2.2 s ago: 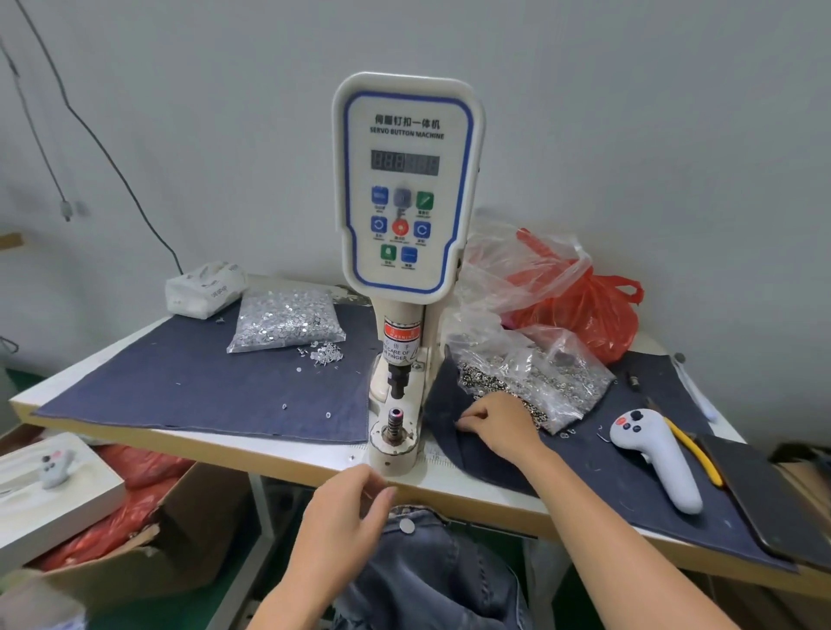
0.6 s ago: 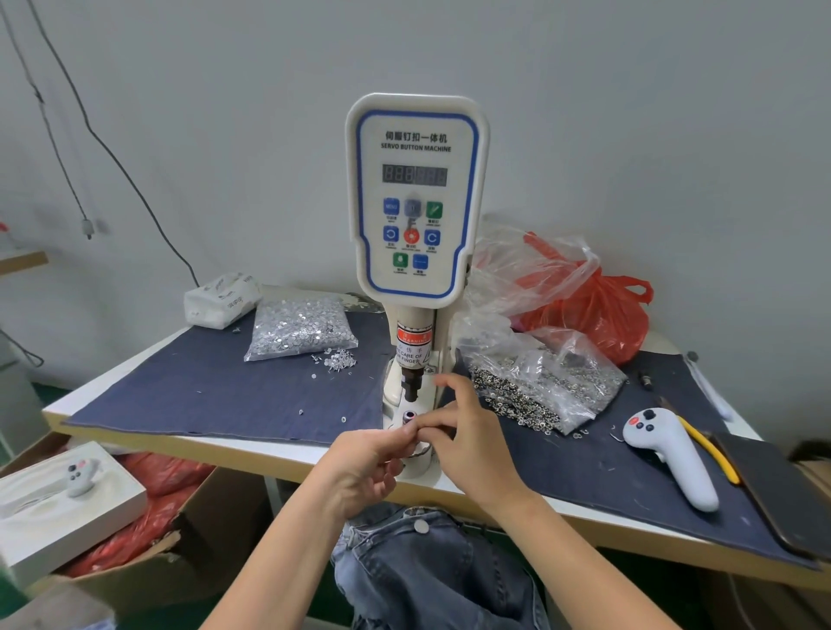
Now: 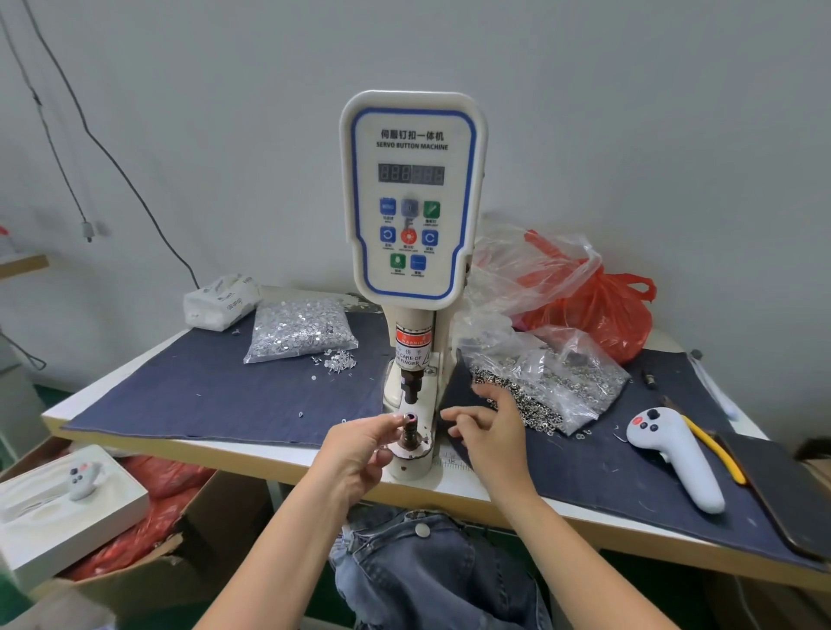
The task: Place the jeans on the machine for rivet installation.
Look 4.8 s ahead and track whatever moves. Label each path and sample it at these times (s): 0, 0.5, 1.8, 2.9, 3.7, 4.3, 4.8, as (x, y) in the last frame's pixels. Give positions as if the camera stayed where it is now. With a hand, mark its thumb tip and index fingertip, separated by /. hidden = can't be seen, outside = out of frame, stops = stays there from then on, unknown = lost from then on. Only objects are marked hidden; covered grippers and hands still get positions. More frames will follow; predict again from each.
left hand: (406, 421)/(404, 427) (405, 410)/(407, 416) (386, 412)/(384, 423) (439, 420)/(442, 432) (418, 413)/(413, 427) (407, 408)/(411, 415) (412, 408)/(416, 414)
right hand: (465, 416)/(469, 388) (475, 413)/(469, 391) (430, 410)/(438, 416) (448, 403)/(460, 393) (424, 424)/(427, 410) (459, 415)/(462, 409) (463, 416)/(466, 409)

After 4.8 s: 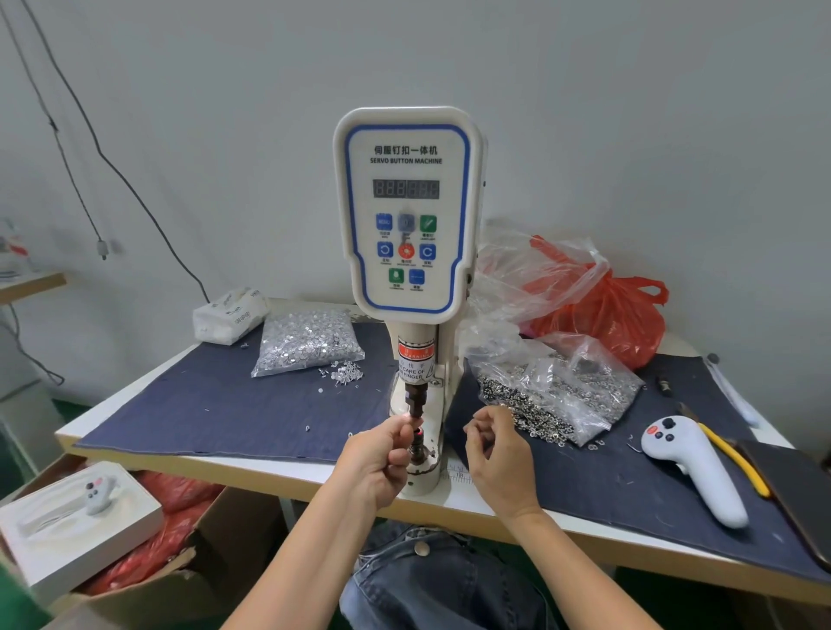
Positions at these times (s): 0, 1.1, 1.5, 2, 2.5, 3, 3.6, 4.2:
small silver rivet tack: hidden hidden hidden hidden hidden hidden (351, 385) (369, 382)
left hand: (418, 421)/(421, 427) (407, 416)/(421, 419) (402, 414)/(410, 415) (350, 412)/(365, 417) (322, 382)/(332, 377) (351, 383)/(350, 383) (347, 388)/(350, 386) (369, 387)/(375, 388)

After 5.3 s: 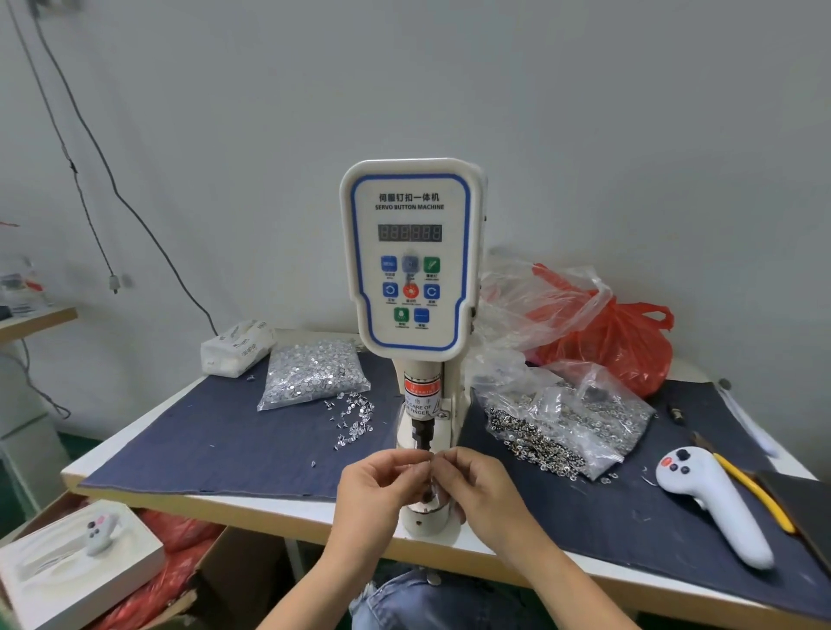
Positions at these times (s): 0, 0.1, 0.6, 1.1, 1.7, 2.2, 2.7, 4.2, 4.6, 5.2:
blue denim jeans: (441, 601) (441, 601) (441, 601) (441, 601) (441, 601) (441, 601) (441, 601) outside outside outside
small silver rivet tack: (431, 459) (430, 460) (401, 459) (418, 455) (426, 458) (427, 460) (426, 461) hidden hidden hidden
left hand: (427, 467)/(433, 458) (427, 475)/(435, 465) (398, 461)/(401, 458) (414, 458)/(417, 463) (424, 458)/(426, 464) (429, 459)/(429, 463) (426, 461)/(429, 462) (414, 585)/(428, 443) unknown
right hand: (430, 463)/(423, 480) (429, 464)/(424, 487) (464, 438)/(462, 457) (467, 450)/(468, 459) (468, 452)/(470, 462) (468, 452)/(470, 462) (468, 450)/(468, 461) (424, 521)/(401, 522) unknown

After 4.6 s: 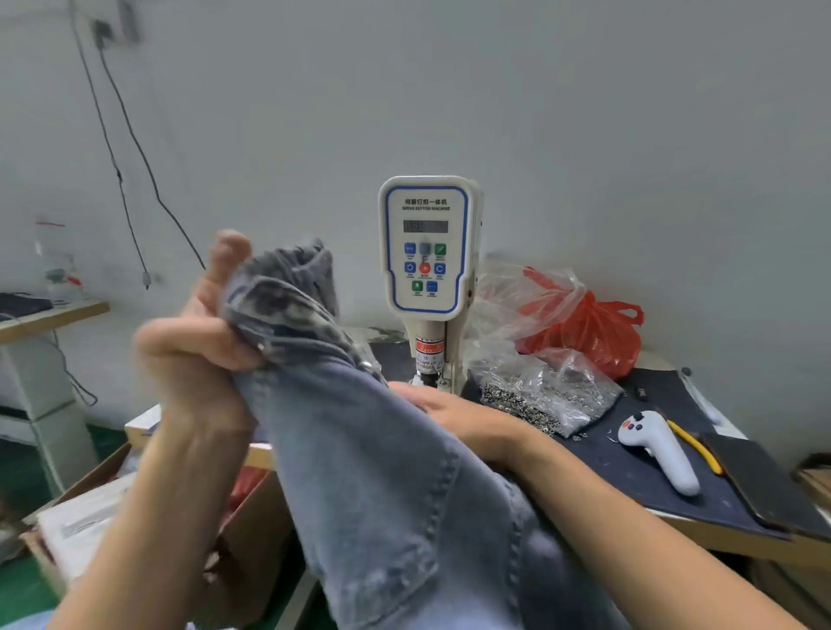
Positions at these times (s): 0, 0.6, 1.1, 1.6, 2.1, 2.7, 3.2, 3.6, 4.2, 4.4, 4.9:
blue denim jeans: (443, 495) (429, 460) (477, 506) (481, 558) (451, 562) (455, 568) (438, 547) (448, 547) (461, 540) (455, 532) (428, 522)

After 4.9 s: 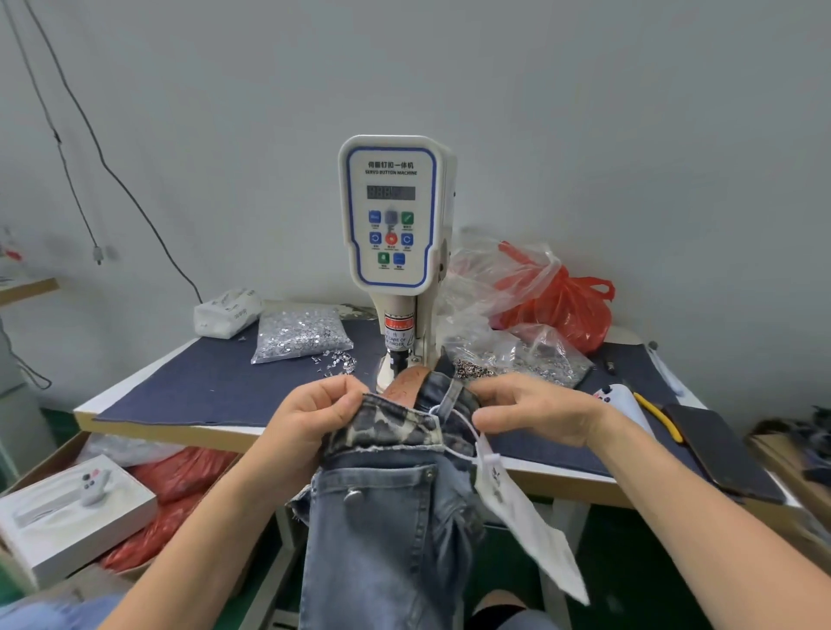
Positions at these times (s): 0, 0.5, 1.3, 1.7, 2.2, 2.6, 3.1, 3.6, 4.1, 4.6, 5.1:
blue denim jeans: (390, 507) (395, 465) (414, 523) (316, 545) (384, 534) (445, 537) (424, 534) (399, 513) (383, 540) (392, 497) (407, 470)
left hand: (366, 394)/(364, 416) (302, 338)/(315, 348) (416, 397)/(411, 378) (352, 389)/(339, 391) (431, 412)/(424, 406) (436, 540)/(447, 475) (419, 476)/(408, 476) (374, 477)/(367, 465) (401, 503)/(399, 518) (408, 466)/(393, 467) (412, 441)/(401, 442)
right hand: (462, 424)/(445, 421) (476, 395)/(455, 388) (444, 418)/(426, 405) (366, 518)/(345, 489) (411, 498)/(434, 498) (464, 455)/(481, 448) (413, 468)/(408, 474) (466, 485)/(494, 484) (419, 526)/(437, 528) (415, 463)/(410, 476) (422, 421)/(432, 425)

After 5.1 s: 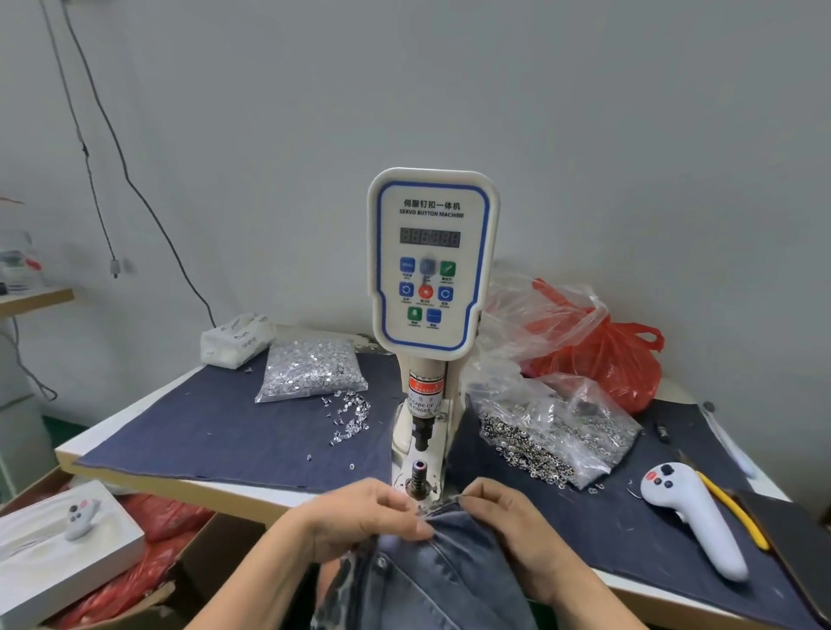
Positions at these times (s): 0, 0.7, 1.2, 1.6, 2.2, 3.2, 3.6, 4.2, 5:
blue denim jeans: (428, 578) (418, 528) (425, 531) (425, 543) (426, 544) (425, 547) (425, 546) outside outside
left hand: (436, 541)/(423, 540) (421, 474)/(408, 485) (415, 470)/(416, 475) (412, 467)/(413, 483) (412, 469)/(401, 485) (412, 472)/(409, 485) (413, 472)/(408, 486) (451, 627)/(444, 606) (403, 490)/(383, 506)
right hand: (449, 508)/(460, 515) (443, 464)/(446, 470) (443, 463)/(449, 474) (433, 459)/(431, 472) (436, 462)/(436, 478) (437, 462)/(437, 481) (440, 460)/(445, 481) (455, 572)/(463, 602) (425, 629)/outside

